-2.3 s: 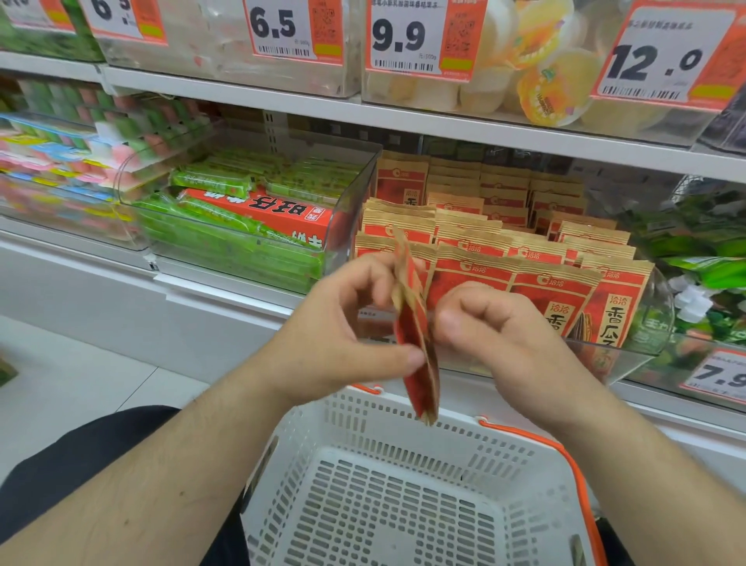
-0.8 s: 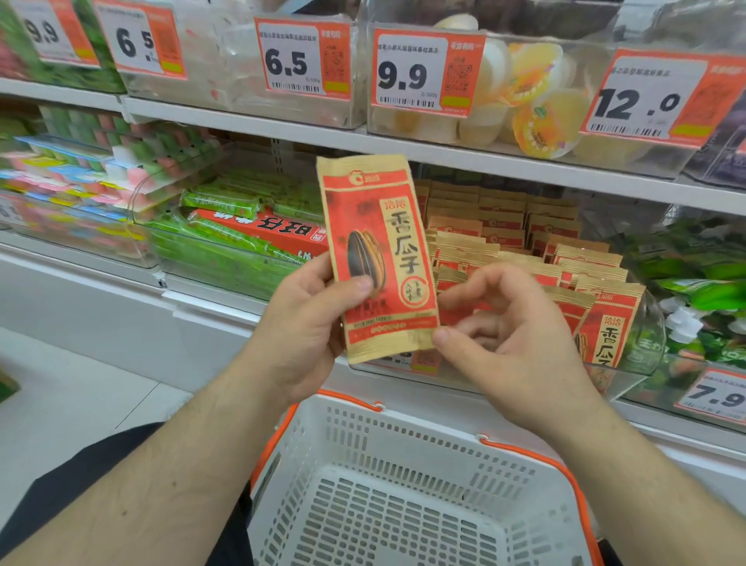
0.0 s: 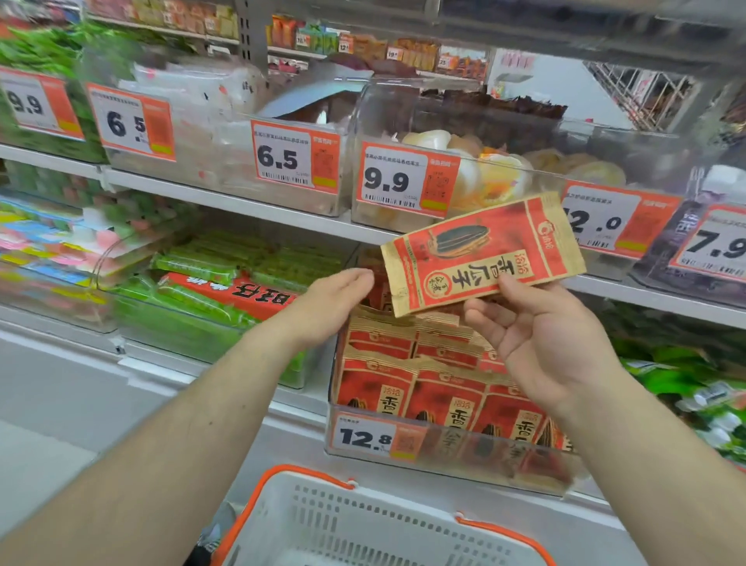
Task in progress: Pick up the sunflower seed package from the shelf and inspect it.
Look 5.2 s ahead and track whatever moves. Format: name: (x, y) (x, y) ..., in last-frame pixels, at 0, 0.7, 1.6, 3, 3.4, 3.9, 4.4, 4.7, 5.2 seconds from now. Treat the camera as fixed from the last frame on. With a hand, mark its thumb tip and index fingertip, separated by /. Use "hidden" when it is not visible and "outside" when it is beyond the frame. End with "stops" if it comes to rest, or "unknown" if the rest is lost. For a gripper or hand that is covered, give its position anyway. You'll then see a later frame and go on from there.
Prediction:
red and tan sunflower seed packet: (483, 253) (396, 285) (369, 292) hidden (380, 304) stops
red and tan sunflower seed packet: hidden hidden hidden (348, 326) (391, 451) (395, 502) (394, 499) (385, 488) (375, 475)
left hand: (377, 273)/(386, 284) (376, 329)/(372, 333) (376, 335)/(373, 330) (341, 312)/(319, 336) (369, 388)/(375, 376) (377, 434)/(384, 443) (375, 439)/(380, 433) (362, 428)/(370, 423) (350, 417)/(356, 419)
right hand: (498, 275)/(491, 261) (416, 292)/(407, 292) (362, 314)/(368, 288) (397, 249)/(382, 261) (413, 354)/(409, 366) (427, 403)/(428, 431) (423, 429)/(424, 470) (412, 462)/(419, 498) (402, 489)/(409, 510)

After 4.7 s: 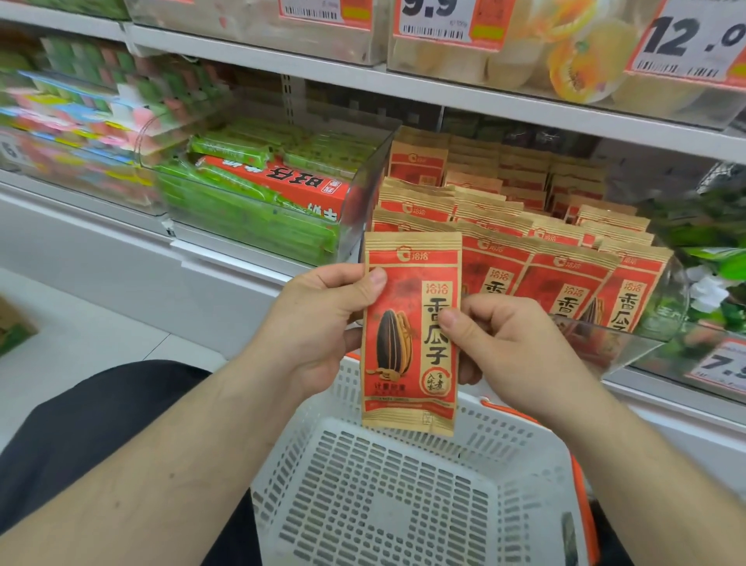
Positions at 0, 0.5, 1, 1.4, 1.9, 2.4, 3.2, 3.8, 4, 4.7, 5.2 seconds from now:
red and tan sunflower seed packet: (410, 333) (401, 320) (385, 314) (382, 307) (395, 343) (425, 377) (403, 348) (395, 334) (392, 331) (414, 319) (425, 348)
left hand: (390, 274)/(398, 275) (378, 266)/(383, 267) (359, 256)/(366, 257) (368, 251)/(337, 271) (421, 317)/(382, 294) (430, 336)/(416, 325) (410, 312)/(407, 295) (388, 291)/(386, 277) (384, 284)/(401, 265) (391, 282)/(388, 291) (399, 296)/(398, 310)
right hand: (439, 311)/(444, 347) (427, 333)/(433, 357) (400, 385)/(395, 329) (393, 388)/(384, 282) (433, 302)/(417, 299) (441, 306)/(431, 329) (412, 377)/(399, 325) (414, 398)/(381, 287) (406, 395)/(407, 271) (378, 397)/(424, 276) (473, 283)/(447, 319)

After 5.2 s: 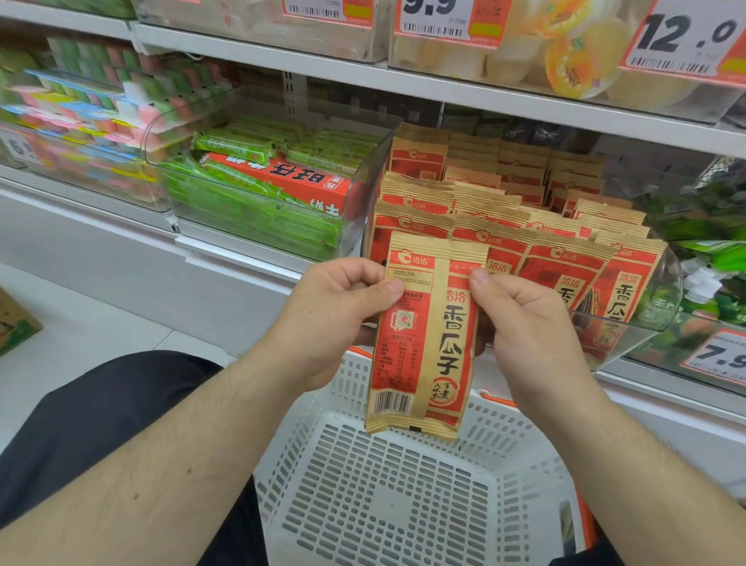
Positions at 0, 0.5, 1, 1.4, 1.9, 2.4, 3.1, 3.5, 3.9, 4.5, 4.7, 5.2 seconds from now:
red and tan sunflower seed packet: (425, 335) (411, 319) (398, 309) (397, 301) (401, 298) (416, 342) (414, 340) (403, 320) (402, 314) (410, 332) (408, 324) (423, 332)
left hand: (400, 285)/(399, 298) (381, 267)/(385, 278) (369, 256)/(371, 267) (364, 252)/(373, 258) (417, 283)/(378, 280) (440, 340)/(409, 330) (418, 309)/(412, 318) (402, 285)/(403, 290) (405, 281)/(407, 269) (429, 326)/(388, 299) (429, 350)/(381, 295) (428, 375)/(412, 321)
right hand: (472, 273)/(447, 307) (449, 297)/(433, 346) (414, 326)/(403, 311) (408, 373)/(404, 300) (396, 374)/(401, 294) (438, 296)/(444, 328) (426, 336)/(429, 336) (414, 384)/(402, 288) (422, 398)/(391, 272) (417, 385)/(392, 282) (430, 371)/(401, 287) (441, 324)/(434, 325)

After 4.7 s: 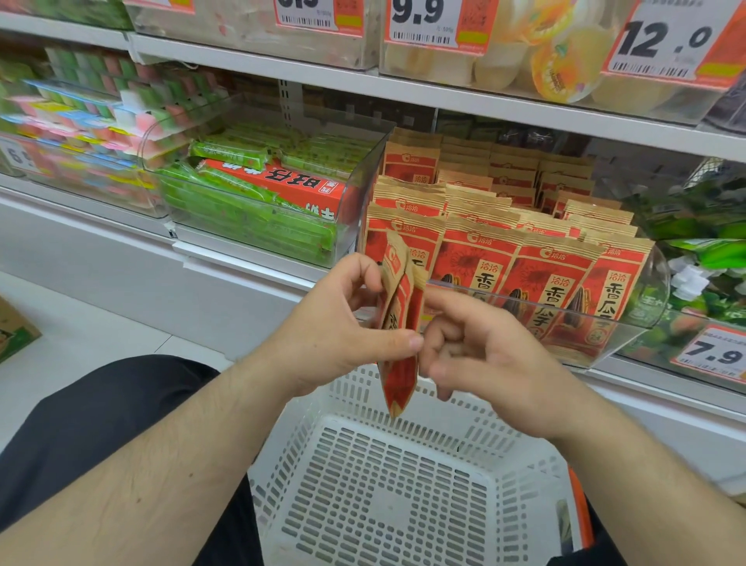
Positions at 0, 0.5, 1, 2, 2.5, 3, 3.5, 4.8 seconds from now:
red and tan sunflower seed packet: (400, 323) (414, 331) (420, 337) (378, 253) (379, 250) (441, 239) (515, 101) (409, 190)
left hand: (420, 349)/(374, 296) (421, 374)/(405, 321) (417, 375)/(413, 327) (383, 256)/(407, 245) (373, 252)/(413, 243) (388, 271)/(401, 251) (356, 117)/(370, 118) (384, 176)/(398, 190)
right hand: (420, 368)/(393, 287) (431, 323)/(425, 324) (438, 299)/(431, 325) (416, 337)/(416, 262) (435, 334)/(428, 262) (419, 300)/(436, 262) (491, 123)/(501, 114) (411, 166)/(410, 168)

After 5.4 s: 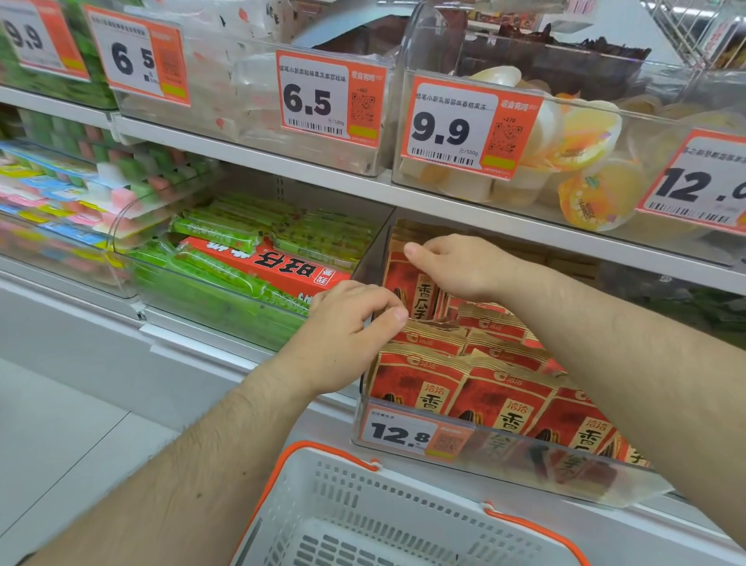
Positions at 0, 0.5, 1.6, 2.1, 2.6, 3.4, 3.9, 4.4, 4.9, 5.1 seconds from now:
red and tan sunflower seed packet: hidden (415, 313) (429, 334) (426, 478) (421, 481) (409, 463) (397, 451) (388, 423) (401, 491) (407, 492)
left hand: (401, 305)/(409, 322) (395, 310)/(407, 316) (356, 260)/(382, 291) (405, 391)/(415, 409) (399, 386)/(415, 411) (379, 369)/(398, 387) (364, 358)/(382, 380) (345, 349)/(320, 370) (440, 457)/(388, 413) (452, 467)/(399, 423)
right hand: (401, 240)/(412, 263) (408, 299)/(412, 302) (483, 243)/(486, 290) (455, 356)/(465, 414) (458, 423)/(456, 456) (447, 463)/(444, 476) (436, 502)/(422, 484) (412, 515)/(400, 425) (446, 480)/(412, 460) (457, 475)/(433, 482)

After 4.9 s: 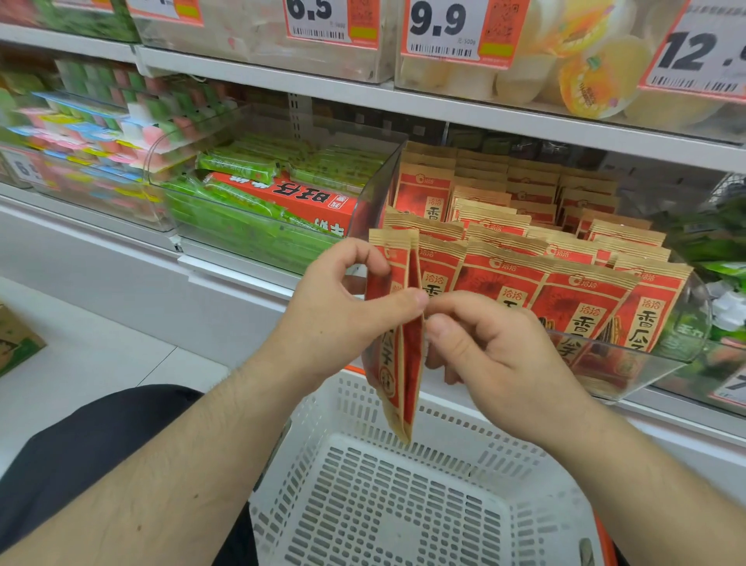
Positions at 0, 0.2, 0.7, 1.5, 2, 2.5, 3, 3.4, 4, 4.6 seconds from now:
red and tan sunflower seed packet: (394, 333) (397, 329) (421, 375) (414, 353) (410, 335) (403, 323) (401, 317) (415, 311) (423, 336) (419, 322)
left hand: (426, 300)/(385, 279) (436, 308)/(394, 284) (435, 325)/(425, 319) (417, 298)/(407, 300) (416, 286)/(398, 286) (398, 270)/(388, 273) (391, 255)/(406, 241) (377, 241)/(394, 259) (389, 265)/(394, 294) (388, 273)/(389, 287)
right hand: (429, 314)/(405, 314) (437, 305)/(420, 322) (441, 303)/(446, 339) (420, 341)/(440, 379) (417, 386)/(454, 408) (424, 373)/(444, 408) (421, 348)/(428, 301) (416, 338)/(415, 316) (469, 278)/(441, 324) (447, 307)/(433, 354)

